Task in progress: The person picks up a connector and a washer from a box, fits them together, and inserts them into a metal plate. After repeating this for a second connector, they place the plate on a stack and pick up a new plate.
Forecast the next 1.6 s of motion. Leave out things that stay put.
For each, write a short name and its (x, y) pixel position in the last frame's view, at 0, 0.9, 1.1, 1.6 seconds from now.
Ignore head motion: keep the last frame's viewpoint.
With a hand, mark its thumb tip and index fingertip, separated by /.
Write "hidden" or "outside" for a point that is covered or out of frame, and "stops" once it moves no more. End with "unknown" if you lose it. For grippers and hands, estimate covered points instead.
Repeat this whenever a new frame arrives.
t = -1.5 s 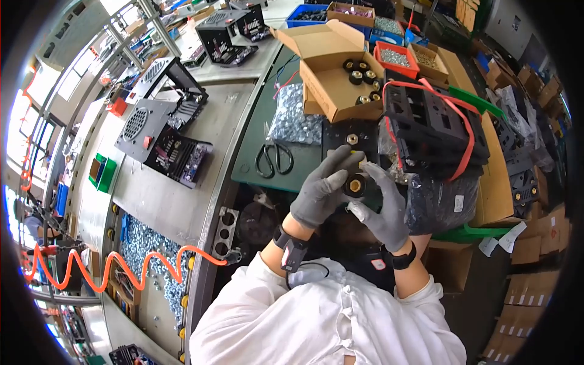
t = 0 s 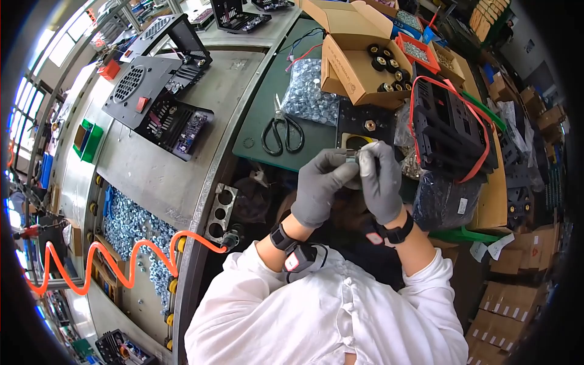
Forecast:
black round connector with brass center: (352, 164) (343, 154) (349, 153) (350, 145)
small silver washer: (351, 159) (346, 153) (359, 151) (385, 147)
left hand: (349, 164)/(354, 158) (320, 149)/(338, 147) (329, 150)/(347, 151) (334, 146)/(351, 140)
right hand: (363, 155)/(366, 152) (369, 157)/(375, 142) (358, 159)/(363, 144) (376, 139)/(371, 129)

